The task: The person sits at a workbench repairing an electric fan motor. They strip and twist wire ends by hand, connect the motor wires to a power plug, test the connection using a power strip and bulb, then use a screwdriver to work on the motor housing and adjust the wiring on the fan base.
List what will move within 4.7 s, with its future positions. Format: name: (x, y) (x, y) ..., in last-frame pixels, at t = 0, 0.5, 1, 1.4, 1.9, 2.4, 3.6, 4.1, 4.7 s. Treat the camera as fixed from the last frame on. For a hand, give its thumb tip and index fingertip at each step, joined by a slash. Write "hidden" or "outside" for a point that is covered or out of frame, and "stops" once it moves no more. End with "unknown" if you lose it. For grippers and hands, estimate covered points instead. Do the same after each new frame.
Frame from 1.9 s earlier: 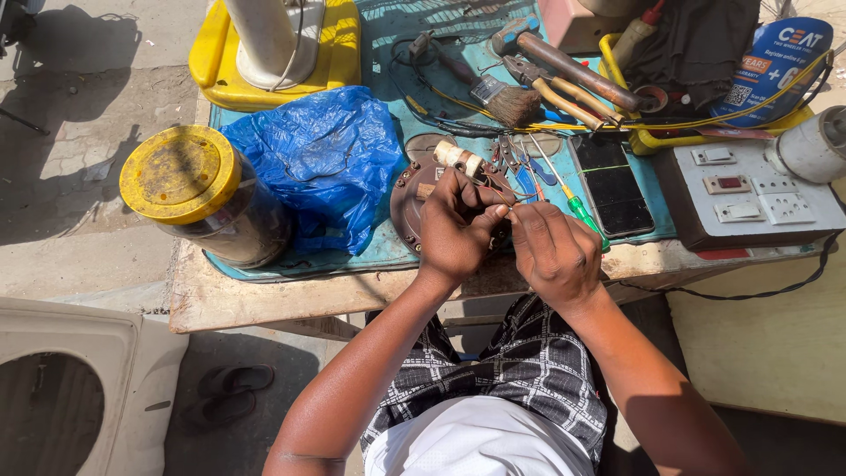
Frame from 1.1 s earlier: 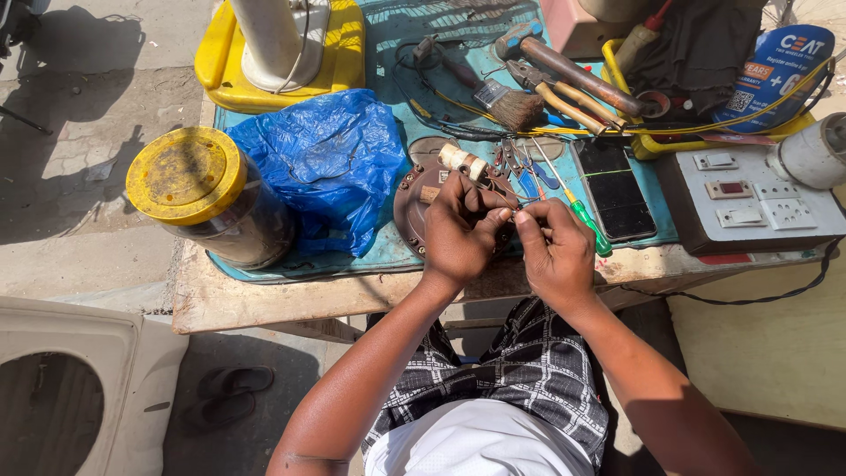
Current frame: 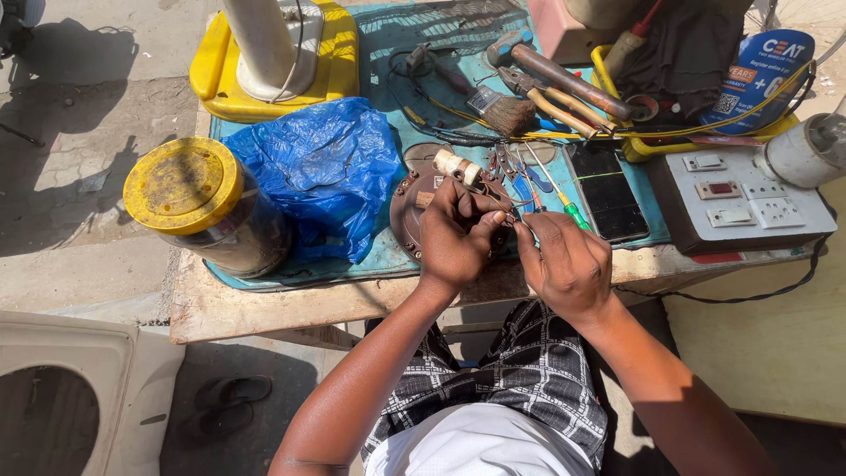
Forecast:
left hand: (498, 212)/(475, 211) (500, 213)/(473, 211) (499, 212)/(471, 214) (499, 211)/(477, 211) (498, 210)/(471, 213) (490, 227)/(504, 193) (462, 237)/(487, 211) (456, 257)/(487, 230) (471, 259)/(494, 235)
right hand: (517, 226)/(531, 213) (528, 221)/(515, 228) (509, 220)/(516, 214) (516, 222)/(522, 211) (508, 210)/(516, 212) (667, 231)/(671, 241) (635, 219)/(649, 223) (589, 93)/(606, 80) (564, 81)/(560, 60)

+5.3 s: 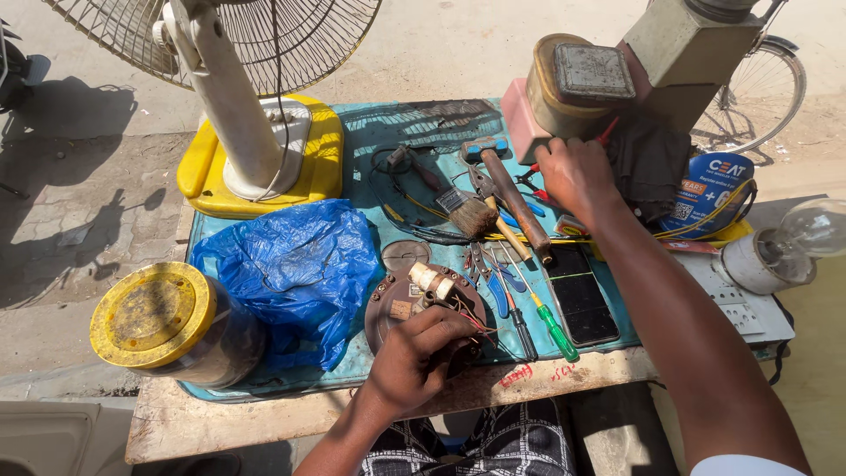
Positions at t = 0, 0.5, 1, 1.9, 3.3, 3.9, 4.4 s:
red-handled wire stripper: (539, 181) (624, 204) (558, 396) (538, 368) (514, 358) (516, 349) (556, 334)
left hand: (456, 350)/(472, 331) (476, 369)/(477, 330) (542, 415)/(519, 406) (486, 334)/(492, 308) (483, 327)/(478, 326) (483, 322)/(479, 322) (461, 347)/(459, 305)
right hand: (549, 157)/(549, 155) (651, 211)/(658, 200) (573, 389)/(575, 363) (529, 368)/(533, 329) (512, 358)/(514, 327) (513, 352)/(517, 330) (546, 355)/(541, 298)

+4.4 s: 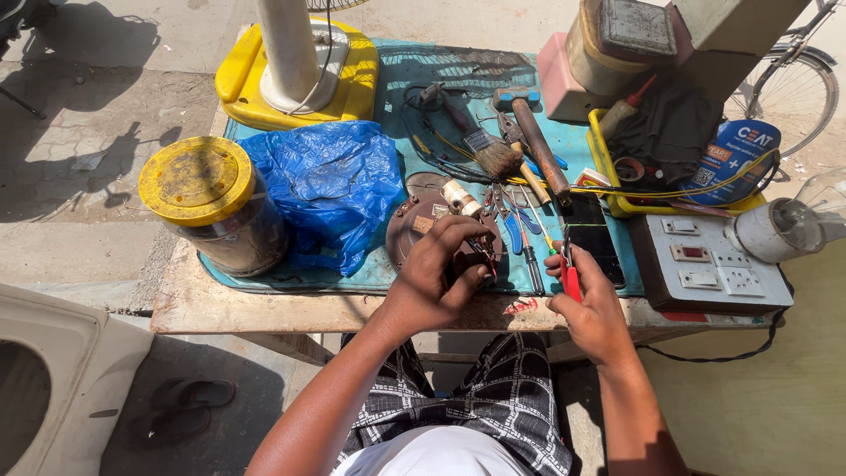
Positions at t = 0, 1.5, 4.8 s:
red-handled wire stripper: (568, 272) (515, 281) (524, 139)
left hand: (476, 272)/(481, 229) (492, 250)/(483, 245) (360, 278)/(350, 266)
right hand: (552, 301)/(555, 248) (517, 298)/(516, 253) (697, 225)/(768, 167)

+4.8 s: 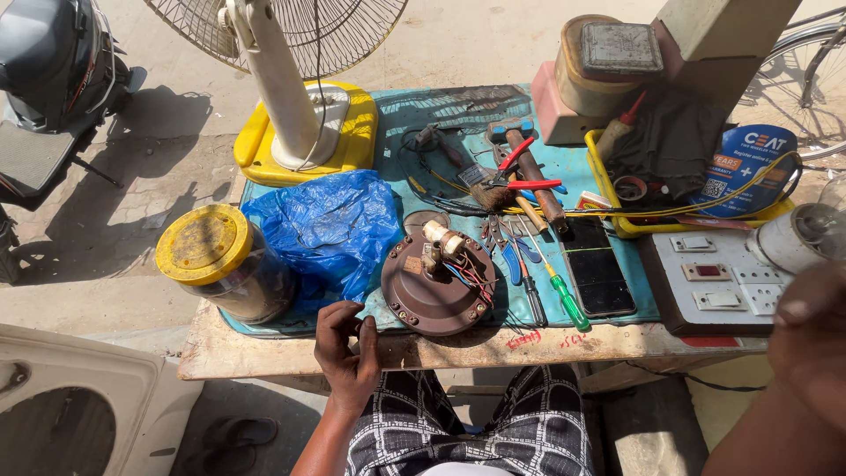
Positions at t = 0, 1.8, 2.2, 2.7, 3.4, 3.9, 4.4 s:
yellow and black test cable with white plug and blue leads: (608, 213) (627, 39) (769, 403) (670, 422) (650, 444) (627, 422) (547, 444)
left hand: (368, 319)/(357, 309) (557, 399)/(551, 361) (704, 232)/(754, 251) (690, 402)/(686, 412) (489, 398)/(518, 362) (484, 419)/(501, 419) (499, 425)/(513, 428)
right hand: (676, 250)/(746, 182) outside outside (672, 440)/(676, 408) (808, 278)/(833, 277) (753, 250)/(786, 247) (755, 323)/(753, 320)

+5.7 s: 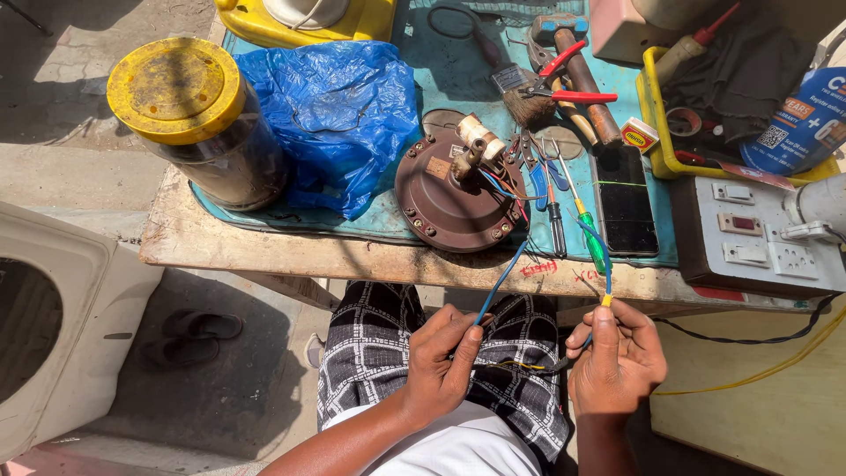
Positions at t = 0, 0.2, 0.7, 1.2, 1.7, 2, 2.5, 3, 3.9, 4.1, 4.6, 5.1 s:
yellow and black test cable with white plug and blue leads: (535, 366) (534, 364) (533, 357) (513, 366) (502, 328) (500, 319) (502, 310) (499, 305) (501, 369) (504, 372) (514, 359) (519, 365)
left hand: (479, 329)/(488, 312) (480, 324)/(489, 309) (476, 319)/(486, 307) (406, 338)/(418, 317) (369, 273)/(389, 262) (383, 258)/(403, 246) (389, 244)/(409, 233) (391, 244)/(411, 234) (403, 292)/(405, 272) (443, 283)/(443, 268) (457, 250)/(460, 231) (458, 249)/(459, 227)
right hand: (603, 313)/(608, 304) (598, 307)/(602, 298) (585, 303)/(590, 288) (608, 305)/(616, 293) (545, 185)/(556, 180) (539, 167)/(552, 162) (528, 167)/(542, 158) (527, 157)/(538, 150) (599, 309)/(612, 292) (584, 303)/(596, 284) (582, 277)/(589, 260) (576, 273)/(586, 256)

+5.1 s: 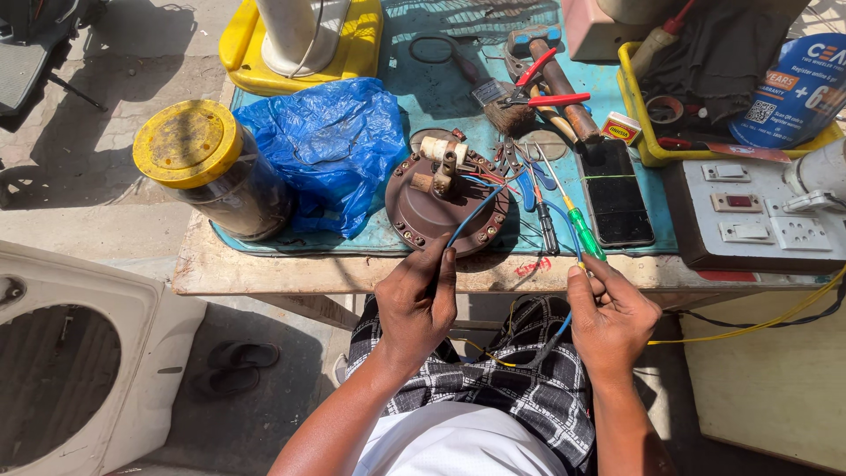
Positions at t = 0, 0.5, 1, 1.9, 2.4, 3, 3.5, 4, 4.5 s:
yellow and black test cable with white plug and blue leads: (525, 365) (521, 372) (581, 333) (668, 304) (610, 317) (729, 421) outside outside (791, 314)
left hand: (450, 257)/(449, 236) (449, 260)/(449, 243) (485, 317)/(501, 306) (522, 318)/(535, 318) (613, 277)/(637, 292) (517, 324)/(544, 334) (625, 384)/(619, 403) (494, 345)/(497, 358) (473, 306)/(464, 271)
right hand: (576, 271)/(585, 252) (566, 278)/(574, 260) (508, 321)/(532, 312) outside (666, 369)/(617, 346) outside outside outside (803, 321)/(799, 324)

